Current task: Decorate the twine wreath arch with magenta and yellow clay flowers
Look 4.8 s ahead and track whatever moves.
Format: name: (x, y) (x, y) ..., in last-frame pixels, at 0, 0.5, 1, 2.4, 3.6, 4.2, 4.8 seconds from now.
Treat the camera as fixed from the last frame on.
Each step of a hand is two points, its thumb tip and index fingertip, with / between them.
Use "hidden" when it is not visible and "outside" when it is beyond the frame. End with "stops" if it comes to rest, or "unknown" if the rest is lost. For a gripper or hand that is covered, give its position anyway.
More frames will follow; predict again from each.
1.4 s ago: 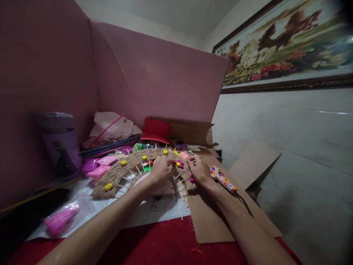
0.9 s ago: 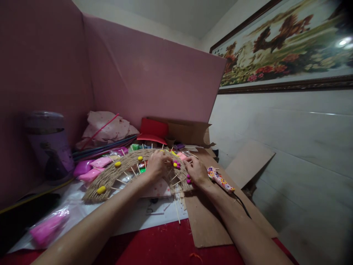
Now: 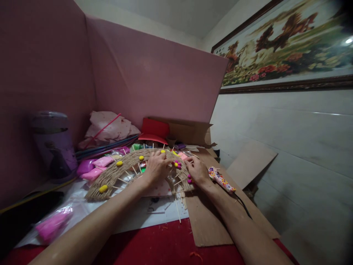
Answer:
small magenta clay petal: hidden hidden hidden (162, 184) (161, 183) (160, 183) (167, 177)
left hand: (168, 163)/(174, 162) (169, 165)/(171, 165) (168, 166)/(173, 164) (163, 179)/(161, 178) (162, 178)/(160, 178) (164, 182)/(161, 181) (157, 173)/(156, 183)
right hand: (186, 161)/(186, 162) (186, 160)/(187, 162) (186, 161)/(186, 162) (163, 185)/(161, 185) (164, 184)/(161, 181) (163, 187)/(161, 188) (169, 176)/(167, 175)

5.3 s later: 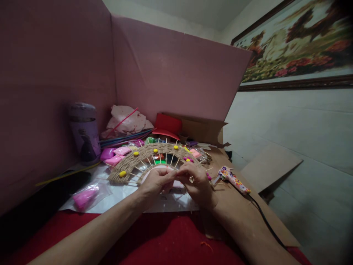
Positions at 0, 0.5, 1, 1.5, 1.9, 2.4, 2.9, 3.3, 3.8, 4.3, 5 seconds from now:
left hand: (179, 170)/(174, 184) (175, 167)/(170, 184) (177, 170)/(171, 182) (176, 168)/(171, 182) (177, 169)/(173, 180) (177, 170)/(171, 182) (178, 170)/(172, 183) (177, 170)/(176, 171) (177, 170)/(168, 183) (177, 168)/(173, 178) (177, 169)/(172, 179)

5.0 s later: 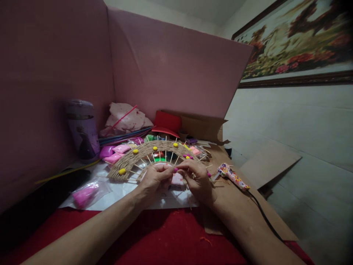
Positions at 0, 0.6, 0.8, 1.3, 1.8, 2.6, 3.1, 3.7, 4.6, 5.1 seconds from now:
small magenta clay petal: (175, 170) (176, 170) (175, 170) (175, 170) (175, 171) (175, 171) (176, 170) (185, 157) stops
left hand: (177, 167)/(171, 176) (177, 167)/(171, 178) (177, 166)/(171, 178) (176, 165)/(172, 176) (176, 167)/(172, 176) (176, 166)/(172, 177) (178, 168)/(176, 172) (185, 157)/(187, 157) stops
right hand: (178, 170)/(176, 170) (177, 172)/(176, 171) (178, 172)/(177, 172) (177, 172)/(177, 172) (178, 172)/(177, 172) (177, 172)/(176, 172) (205, 146)/(201, 149) (201, 151)/(198, 157) stops

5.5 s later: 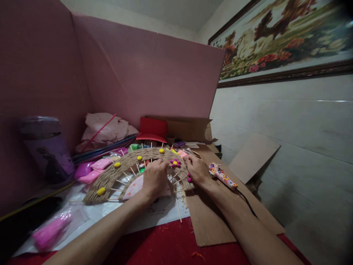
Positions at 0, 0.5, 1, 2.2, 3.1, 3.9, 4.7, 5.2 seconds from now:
left hand: (167, 166)/(170, 166) (168, 172)/(173, 166) (172, 164)/(167, 165) (169, 167)/(170, 168) (173, 173)/(176, 166) (179, 173)/(181, 168) (171, 168)/(172, 163) (170, 168)/(172, 163)

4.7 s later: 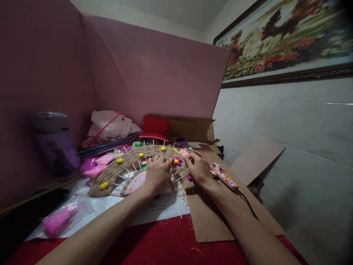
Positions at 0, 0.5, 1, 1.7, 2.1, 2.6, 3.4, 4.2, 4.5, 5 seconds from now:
left hand: (173, 166)/(173, 162) (171, 166)/(174, 161) (172, 168)/(174, 167) (172, 168)/(173, 168) (173, 168)/(174, 164) (176, 169)/(182, 161) (164, 172)/(163, 179) (165, 176)/(161, 173) stops
right hand: (186, 158)/(186, 162) (185, 157)/(186, 161) (185, 157)/(186, 161) (185, 158)/(186, 161) (185, 157)/(186, 162) (185, 157)/(186, 161) (182, 160)/(182, 164) (166, 181)/(159, 179) stops

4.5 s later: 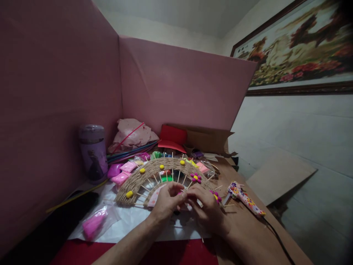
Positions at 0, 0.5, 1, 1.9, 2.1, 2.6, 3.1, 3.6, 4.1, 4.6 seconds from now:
magenta clay lump: (181, 192) (182, 195) (182, 194) (186, 193) (186, 193) (190, 195) hidden hidden hidden hidden
left hand: (190, 194)/(184, 190) (190, 195)/(185, 189) (189, 196)/(183, 188) (189, 188)/(187, 194) (191, 192)/(188, 193) (191, 194)/(186, 206) (191, 191)/(187, 204) stops

